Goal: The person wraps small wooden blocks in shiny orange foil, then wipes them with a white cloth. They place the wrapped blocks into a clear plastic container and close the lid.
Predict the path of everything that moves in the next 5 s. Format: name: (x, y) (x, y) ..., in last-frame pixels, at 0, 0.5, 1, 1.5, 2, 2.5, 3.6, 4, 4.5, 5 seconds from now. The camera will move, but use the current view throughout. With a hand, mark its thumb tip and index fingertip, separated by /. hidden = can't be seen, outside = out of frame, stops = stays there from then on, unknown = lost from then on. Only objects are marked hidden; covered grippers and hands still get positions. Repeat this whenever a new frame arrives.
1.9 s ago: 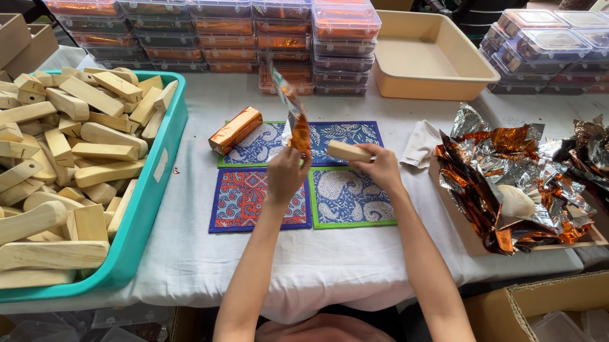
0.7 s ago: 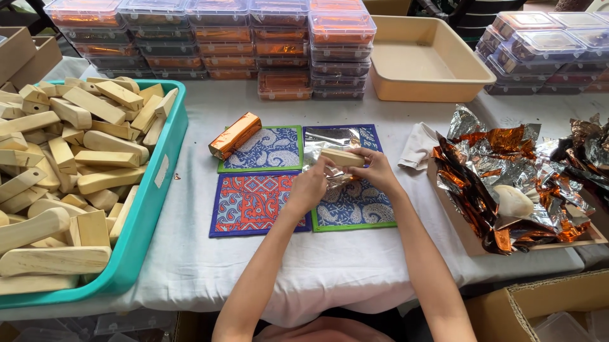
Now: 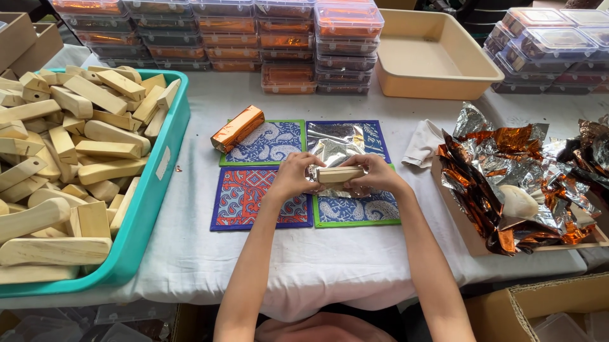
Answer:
left hand: (322, 190)/(323, 167) (323, 192)/(320, 170) (320, 186)/(318, 166) (325, 181)/(319, 161) (333, 193)/(324, 172) (332, 204)/(332, 190) (326, 185)/(328, 166) (326, 185)/(324, 171) (310, 185)/(313, 163) (318, 181)/(316, 171)
right hand: (349, 187)/(341, 169) (344, 192)/(339, 172) (345, 188)/(338, 168) (342, 181)/(344, 166) (342, 178)/(343, 165) (342, 177)/(343, 164) (346, 181)/(341, 163) stops

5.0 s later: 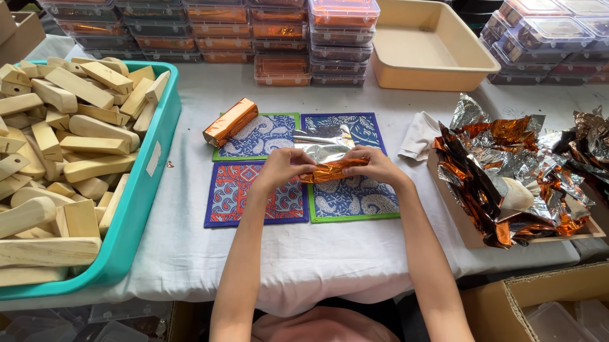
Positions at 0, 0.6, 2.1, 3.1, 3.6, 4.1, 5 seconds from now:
orange and silver foil sheet: (328, 156) (333, 156) (331, 156) (328, 159) (328, 159) (330, 161) (337, 164)
left hand: (314, 172)/(312, 162) (336, 185)/(330, 167) (329, 175)/(329, 156) (312, 161)/(302, 142) (323, 170)/(318, 153) (322, 181)/(312, 157) (330, 186)/(322, 154)

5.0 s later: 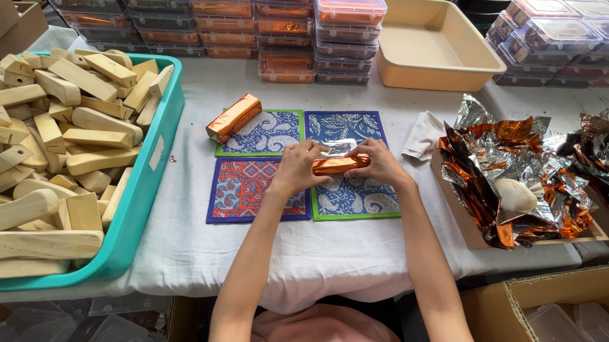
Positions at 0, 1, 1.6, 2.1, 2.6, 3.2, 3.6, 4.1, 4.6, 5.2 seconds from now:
orange and silver foil sheet: (340, 161) (335, 166) (336, 137) (339, 136) (338, 138) (338, 150) (343, 165) (338, 161) (335, 158) (324, 153)
left hand: (333, 183)/(324, 150) (328, 159)/(322, 150) (332, 160)/(322, 149) (330, 143)/(340, 141) (336, 150)/(327, 129) (327, 142)/(308, 122) (331, 174)/(335, 151) (333, 172)/(332, 149) (326, 172)/(326, 146) (311, 165)/(307, 135)
right hand: (347, 180)/(348, 157) (346, 160)/(348, 157) (369, 131)/(369, 119) (352, 139)/(346, 135) (355, 135)/(346, 131) (347, 147)/(351, 131) (343, 156)/(344, 137) (340, 175)/(337, 148) (345, 171)/(341, 149) (337, 164)/(332, 138)

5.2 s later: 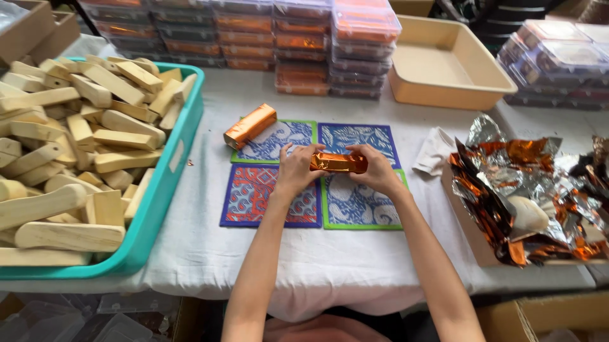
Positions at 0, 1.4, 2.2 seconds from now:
orange and silver foil sheet: (338, 162) (272, 130) (266, 126)
left hand: (325, 174)/(322, 145) (268, 143)/(251, 139) (250, 135)/(247, 151)
right hand: (351, 174)/(347, 149) (285, 128)/(280, 117) (279, 118)/(286, 109)

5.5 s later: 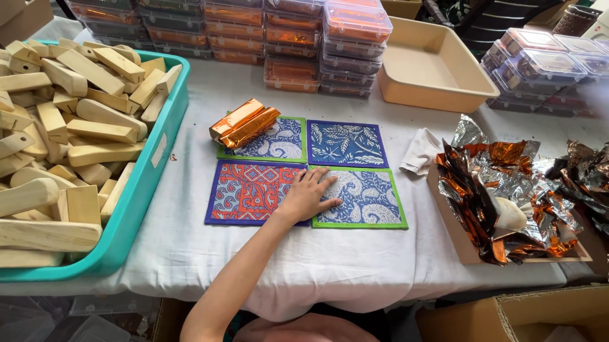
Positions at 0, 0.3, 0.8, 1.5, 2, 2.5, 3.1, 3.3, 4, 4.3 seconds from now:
clear plastic container with hinged lid: hidden (393, 110) (327, 136) (340, 173) (342, 171) (341, 170) (341, 173) (339, 176) (337, 176) (332, 168)
left hand: (341, 202)/(335, 176) (334, 176)/(326, 149) (304, 148)/(287, 135) (318, 166)/(306, 160) (330, 197)/(326, 165) (330, 189)/(323, 164) (328, 181)/(320, 158) (318, 165)/(310, 151) (312, 172)/(299, 149) (302, 165)/(300, 151)
right hand: (526, 176)/(600, 142) (412, 142)/(459, 109) (329, 162)/(366, 139) (365, 150)/(364, 145) (373, 147)/(370, 147) (376, 143)/(365, 147) (375, 145)/(360, 150) (377, 151)/(369, 135) (376, 151)/(386, 142) (377, 161)/(403, 156)

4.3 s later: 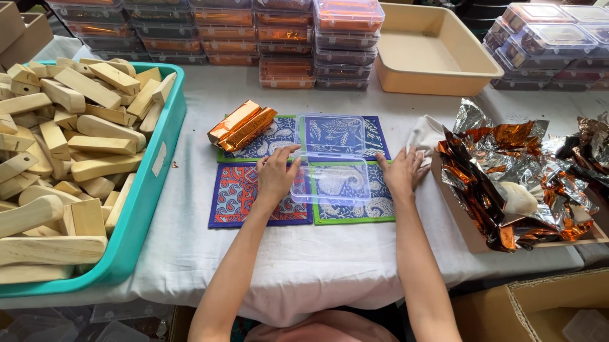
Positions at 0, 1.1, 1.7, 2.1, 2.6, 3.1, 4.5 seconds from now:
white cloth: (424, 138) (317, 177) (318, 189) (353, 183) (307, 182) (332, 182) (329, 178)
right hand: (377, 154)/(403, 147) (330, 174)/(326, 167) (313, 188)/(306, 187) (352, 185)/(341, 187) (309, 179)/(303, 180) (328, 179)/(331, 175) (323, 177)/(334, 182)

